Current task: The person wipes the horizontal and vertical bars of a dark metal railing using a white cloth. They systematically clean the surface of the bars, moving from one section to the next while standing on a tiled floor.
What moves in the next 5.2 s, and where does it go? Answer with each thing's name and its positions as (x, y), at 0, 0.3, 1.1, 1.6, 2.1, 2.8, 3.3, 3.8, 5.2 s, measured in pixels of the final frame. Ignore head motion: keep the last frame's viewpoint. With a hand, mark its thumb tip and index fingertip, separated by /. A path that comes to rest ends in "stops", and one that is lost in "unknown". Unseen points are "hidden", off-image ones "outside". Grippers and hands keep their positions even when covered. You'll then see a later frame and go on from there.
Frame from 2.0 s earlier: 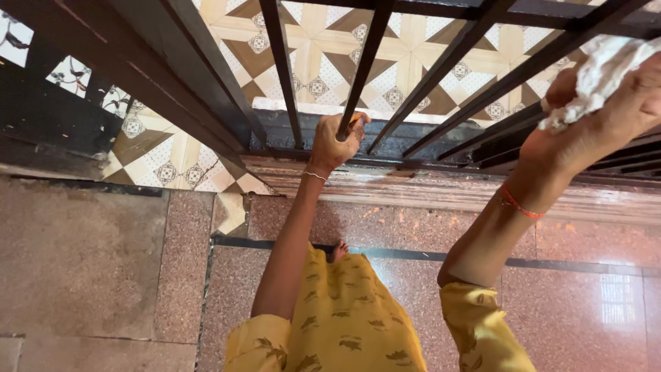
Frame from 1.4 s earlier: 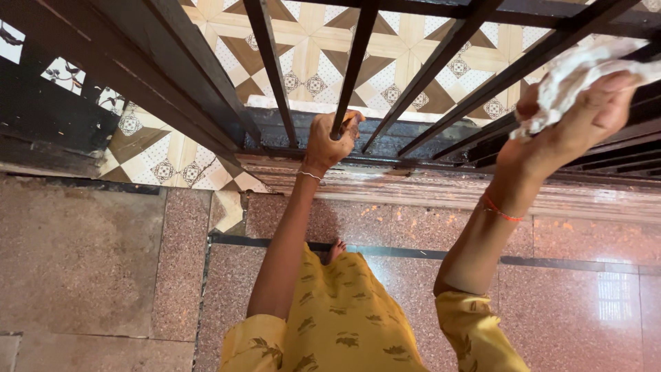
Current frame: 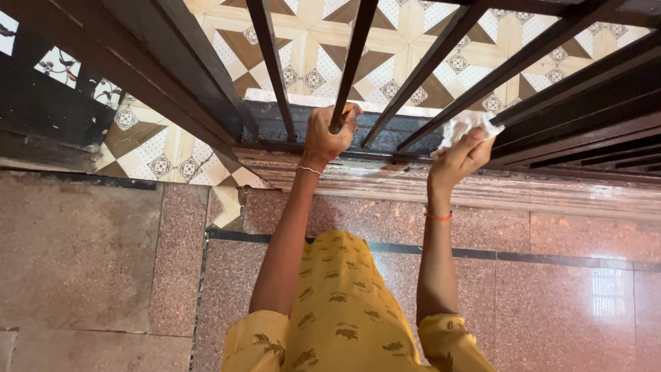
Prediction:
white cloth: (465, 127) (450, 133) (439, 141) (464, 172) (413, 155) (439, 150) (426, 175) (373, 151) (322, 139)
left hand: (356, 110)/(359, 111) (355, 110)/(359, 111) (356, 109)/(358, 111) (354, 108)/(357, 108) (352, 109)/(354, 108) (350, 108)/(353, 109) (349, 108)/(351, 110) (349, 108)/(352, 109) (276, 153)/(277, 143)
right hand: (482, 134)/(463, 130) (464, 137)/(449, 135) (445, 148)/(441, 138) (446, 187)/(451, 169) (406, 186)/(406, 162) (431, 171)/(435, 148) (418, 184)/(420, 170) (375, 178)/(368, 157) (332, 154)/(319, 133)

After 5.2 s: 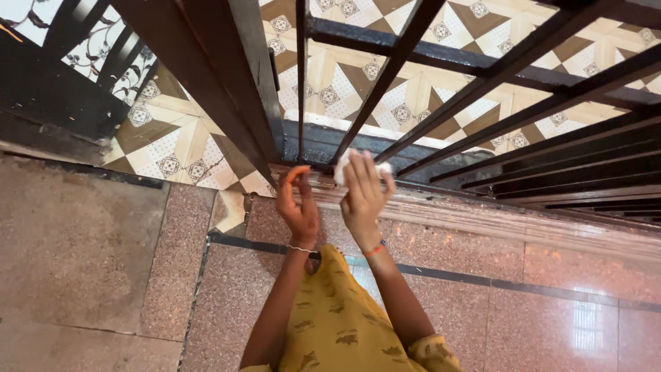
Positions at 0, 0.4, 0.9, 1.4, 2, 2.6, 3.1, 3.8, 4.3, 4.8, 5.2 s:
white cloth: (349, 167) (338, 187) (336, 176) (420, 226) (407, 187) (399, 177) (393, 168) (411, 172) (333, 143) (343, 151) (423, 189)
left hand: (305, 179)/(306, 169) (303, 173)/(306, 166) (360, 160)/(342, 134) (358, 164)/(359, 153) (361, 155)/(357, 147) (352, 160)/(352, 145) (352, 159)/(352, 141) (351, 157)/(351, 140) (352, 154)/(349, 137) (342, 146)/(342, 135) (342, 149)/(343, 137)
right hand: (357, 182)/(347, 162) (346, 207)/(335, 181) (319, 189)/(317, 177) (448, 225)/(428, 207) (396, 196)/(396, 185) (290, 162)/(292, 135) (367, 199)/(389, 172) (379, 199)/(406, 156) (287, 173)/(294, 137) (315, 198)/(318, 164) (384, 204)/(418, 181)

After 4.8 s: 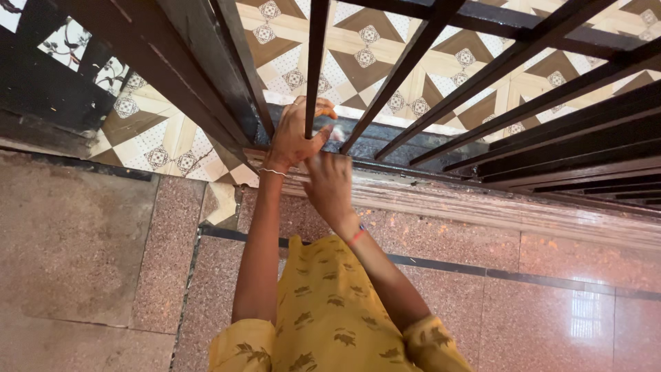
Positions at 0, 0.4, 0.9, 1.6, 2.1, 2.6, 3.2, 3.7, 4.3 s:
white cloth: (335, 137) (415, 175) (414, 162) (328, 161) (402, 172) (429, 154) (323, 159) (373, 168) (443, 163)
right hand: (307, 186)/(309, 151) (376, 192)/(410, 168) (367, 186)/(402, 130) (283, 189)/(290, 145) (355, 210)/(401, 166) (381, 181)/(423, 129) (278, 171)/(285, 139) (337, 215)/(362, 161) (385, 186)/(425, 136)

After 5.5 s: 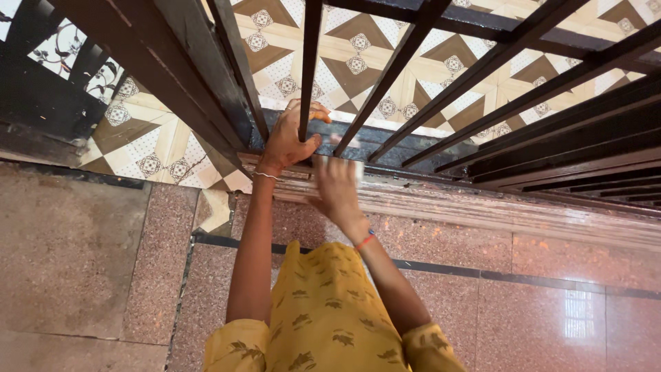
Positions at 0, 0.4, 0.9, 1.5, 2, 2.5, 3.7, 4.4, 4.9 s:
white cloth: (351, 168) (448, 191) (385, 175) (326, 161) (396, 175) (390, 175) (422, 173) (344, 167) (344, 166)
right hand: (307, 201)/(320, 158) (395, 202)/(417, 184) (340, 193)/(354, 140) (291, 172)/(289, 163) (372, 185)/(388, 153) (342, 185)/(366, 142) (387, 191)/(422, 145) (292, 198)/(304, 139) (302, 206)/(301, 156)

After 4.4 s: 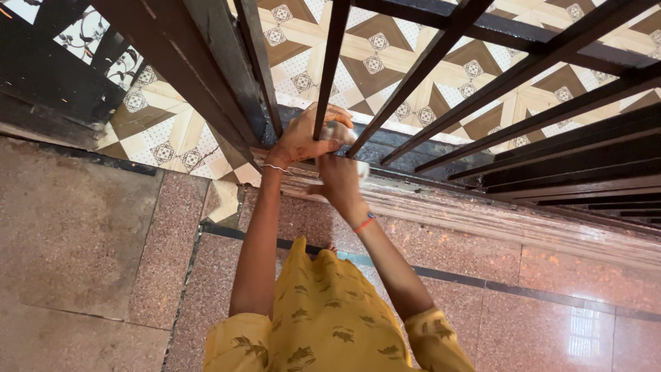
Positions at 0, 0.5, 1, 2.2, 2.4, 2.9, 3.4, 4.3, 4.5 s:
white cloth: (357, 168) (357, 167) (439, 174) (353, 157) (338, 154) (416, 179) (434, 173) (355, 165) (386, 169)
right hand: (303, 196)/(319, 138) (313, 205)/(315, 155) (397, 190)/(426, 177) (285, 188)/(294, 143) (293, 204)/(307, 148) (378, 201)/(414, 185) (376, 189)/(406, 135) (312, 207)/(323, 150) (353, 203)/(379, 157)

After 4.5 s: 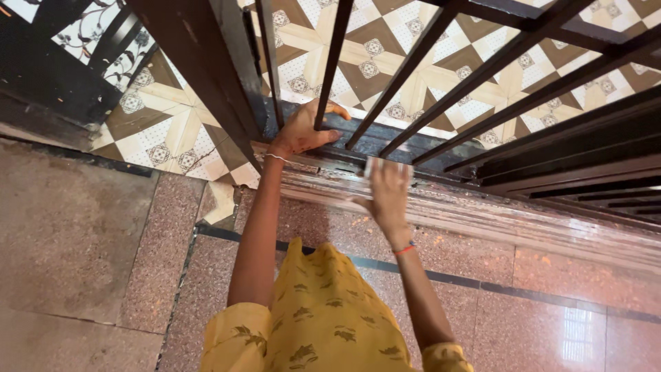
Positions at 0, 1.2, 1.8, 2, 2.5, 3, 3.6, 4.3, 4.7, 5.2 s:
white cloth: (384, 168) (338, 130) (354, 149) (359, 155) (373, 172) (444, 190) (380, 170) hidden hidden (339, 157)
right hand: (351, 202)/(377, 157) (295, 176)/(300, 134) (291, 172)/(297, 134) (292, 178)/(299, 147) (331, 195)/(355, 155) (398, 193)/(420, 187) (332, 192)/(348, 129) (286, 162)/(287, 114) (284, 153)/(286, 116) (302, 175)/(301, 142)

